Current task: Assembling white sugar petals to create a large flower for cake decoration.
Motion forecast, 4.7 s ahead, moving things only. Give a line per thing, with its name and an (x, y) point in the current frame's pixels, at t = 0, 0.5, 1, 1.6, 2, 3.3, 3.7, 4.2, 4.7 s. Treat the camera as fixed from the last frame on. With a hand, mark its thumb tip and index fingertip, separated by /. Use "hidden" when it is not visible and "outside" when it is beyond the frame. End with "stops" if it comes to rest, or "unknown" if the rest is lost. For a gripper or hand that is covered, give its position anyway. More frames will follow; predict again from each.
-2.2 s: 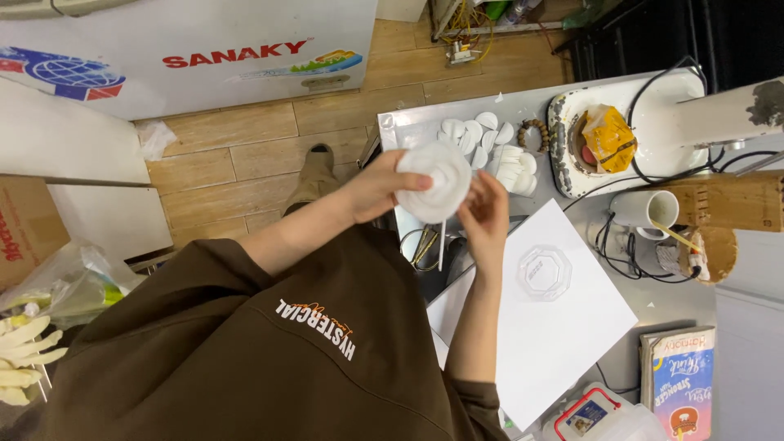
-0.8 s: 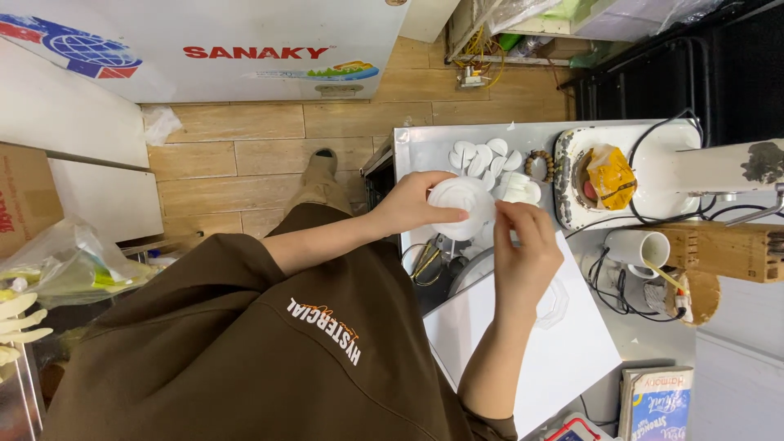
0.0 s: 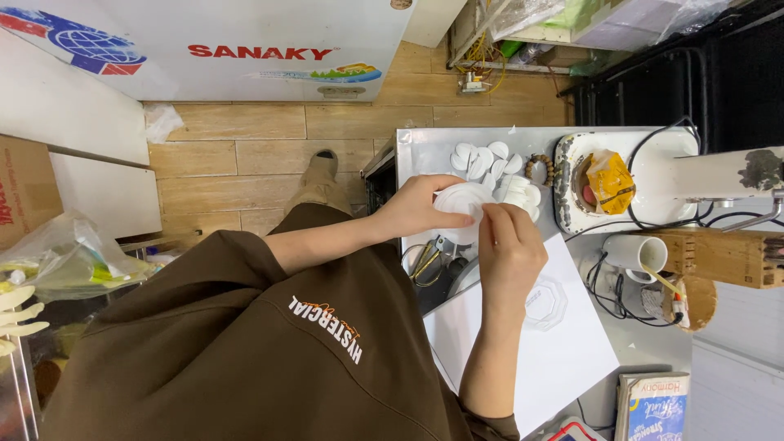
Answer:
white sugar flower: (463, 212) (463, 213) (473, 215) (473, 226) (474, 226) (483, 252) (487, 252) (470, 238) (429, 188)
thin white-handled brush: hidden hidden (465, 256) (574, 318) (570, 328) (543, 320) (540, 306) (550, 310) (447, 233)
left hand: (468, 223)/(471, 193) (468, 225)/(473, 194) (474, 222)/(481, 202) (475, 236)/(481, 214) (477, 225)/(481, 205) (486, 261)/(495, 239) (489, 266)/(505, 234) (471, 239)/(483, 225) (426, 186)/(443, 174)
right hand: (487, 215)/(490, 207) (486, 212)/(486, 205) (480, 240)/(512, 219) (565, 301)/(560, 297) (563, 314)/(559, 318) (526, 279)/(521, 279) (526, 274)/(516, 278) (548, 295)/(552, 291) (458, 193)/(462, 183)

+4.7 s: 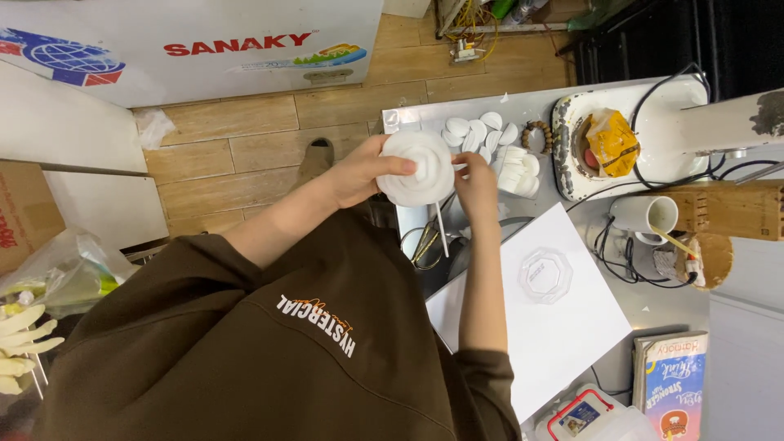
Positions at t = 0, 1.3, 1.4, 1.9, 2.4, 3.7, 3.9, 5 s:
white sugar flower: (415, 169) (449, 188) (449, 188) (451, 190) (452, 191) (466, 198) (470, 206) (478, 222)
thin white-handled brush: (439, 214) (453, 227) (452, 226) (453, 228) (453, 228) (465, 241) (479, 251) (598, 342)
left hand: (411, 168)/(430, 153) (454, 191)/(460, 176) (454, 191)/(459, 175) (456, 194)/(459, 175) (457, 199)/(461, 169) (465, 199)/(473, 183) (468, 208)/(476, 186) (479, 227)/(491, 199)
right hand: (453, 171)/(456, 159) (475, 185)/(482, 184) (474, 187)/(480, 186) (480, 192)/(485, 189) (476, 195)/(482, 195) (454, 226)/(481, 201) (476, 225)/(481, 207) (609, 341)/(596, 323)

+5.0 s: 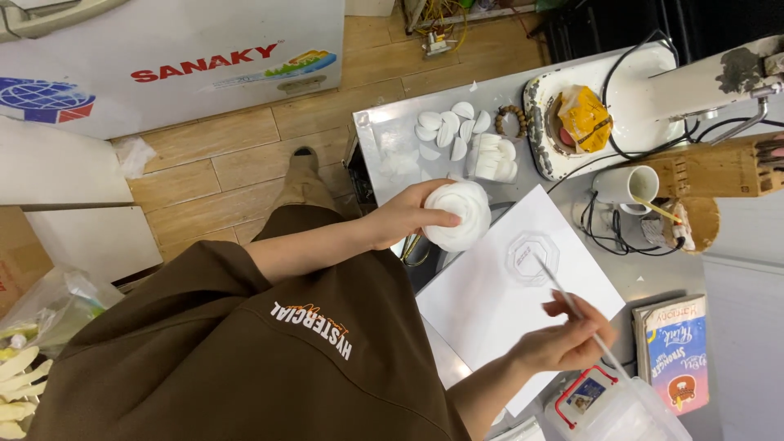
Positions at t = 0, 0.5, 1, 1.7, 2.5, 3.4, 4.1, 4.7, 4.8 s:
white sugar flower: (457, 216) (458, 227) (459, 235) (453, 213) (432, 181) (386, 166) (406, 170) (417, 181) (417, 181)
thin white-handled brush: (586, 321) (536, 287) (540, 272) (549, 295) (525, 303) (429, 191) (387, 145) (400, 148) (400, 148)
white sugar petal: hidden hidden hidden hidden hidden hidden (445, 163) (419, 171) (419, 171)
left hand: (457, 220)/(468, 192) (458, 238)/(473, 201) (457, 248)/(477, 212) (452, 226)/(468, 184) (434, 187)/(443, 162) (381, 163)/(399, 151) (408, 175)/(411, 161) (423, 188)/(426, 166) (421, 189)/(424, 167)
right hand: (596, 319)/(583, 303) (533, 269)/(520, 253) (523, 247)/(508, 238) (545, 277)/(531, 261) (510, 267)/(502, 250) (412, 160)/(417, 149) (457, 163)/(461, 156) (432, 174)/(430, 167) (432, 174)/(428, 165)

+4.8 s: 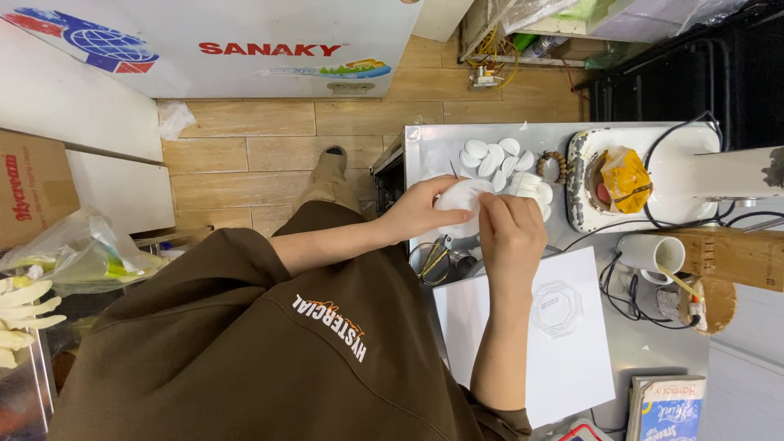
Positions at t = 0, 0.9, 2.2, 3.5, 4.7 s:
white sugar flower: (464, 207) (481, 217) (500, 271) (491, 234) (455, 207)
thin white-handled brush: (454, 173) (499, 255) (614, 378) (572, 303) (464, 208)
left hand: (468, 216)/(473, 195) (481, 219)/(490, 201) (500, 279)/(521, 251) (488, 232)/(520, 220) (454, 211)/(464, 194)
right hand: (485, 205)/(485, 196) (482, 237)/(496, 220) (634, 395)/(629, 384) (566, 290)/(570, 279) (547, 202)/(542, 190)

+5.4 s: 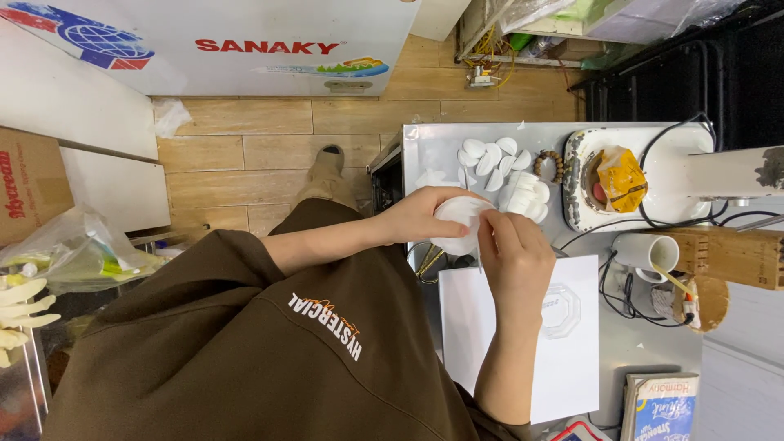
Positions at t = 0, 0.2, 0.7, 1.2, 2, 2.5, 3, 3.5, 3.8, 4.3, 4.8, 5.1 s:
white sugar flower: (463, 224) (462, 226) (477, 225) (486, 236) (501, 263) (502, 259) (507, 262) (509, 261) (508, 257) (480, 222) (428, 178) (426, 184)
thin white-handled brush: (466, 184) (467, 185) (479, 191) (574, 327) (589, 352) (611, 378) (545, 346) (515, 344) (533, 348) (505, 273) (456, 221) (448, 219)
left hand: (465, 232)/(485, 206) (465, 234)/(487, 207) (476, 227)/(486, 213) (483, 230)/(493, 216) (502, 268)/(512, 238) (509, 259)/(524, 235) (513, 264)/(530, 236) (514, 265)/(530, 233) (514, 260)/(528, 227) (479, 207)/(497, 205) (421, 165)/(438, 165) (419, 171)/(435, 167)
right hand: (486, 220)/(489, 217) (483, 219)/(488, 216) (486, 256)/(506, 229) (562, 402)/(575, 313) (585, 338)/(578, 332) (610, 358)/(598, 348) (546, 316)/(541, 308) (519, 309)/(514, 308) (520, 315)/(513, 310) (498, 241)/(507, 231) (454, 193)/(454, 171) (458, 188)/(456, 179)

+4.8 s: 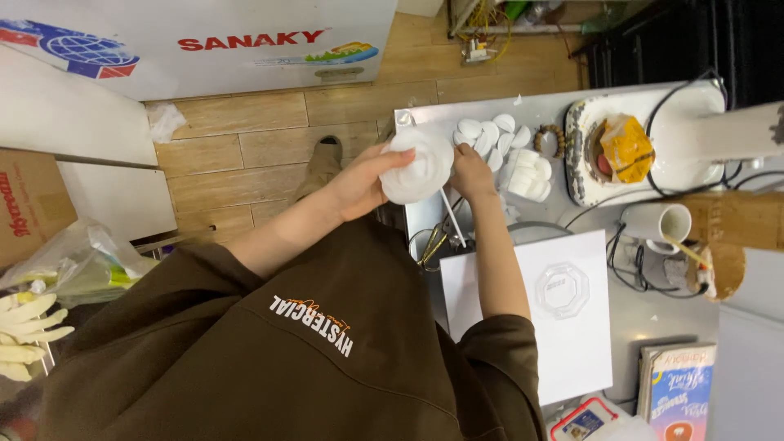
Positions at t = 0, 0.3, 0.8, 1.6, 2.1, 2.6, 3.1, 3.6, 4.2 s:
white sugar flower: (416, 165) (415, 171) (457, 169) (465, 173) (462, 171) (465, 177) (465, 179) (466, 175) (483, 195)
thin white-handled brush: (448, 208) (440, 206) (456, 173) (441, 123) (437, 122) (445, 124) (446, 124) (444, 123) (477, 145)
white sugar petal: hidden hidden (525, 183) (480, 181) (473, 180) (473, 178) (478, 181) hidden hidden
left hand: (408, 152)/(427, 150) (406, 158)/(424, 153) (459, 177)/(460, 140) (469, 182)/(470, 142) (464, 176)/(468, 141) (466, 186)/(471, 141) (467, 187)/(472, 145) (467, 183)/(471, 144) (463, 158)/(491, 166)
right hand: (450, 175)/(448, 152) (455, 169)/(452, 161) (535, 182)/(545, 181) (494, 173)/(504, 175) (489, 172)/(491, 173) (486, 168)/(490, 166) (490, 176)/(496, 173) (521, 181)/(527, 178) (530, 204)/(528, 177)

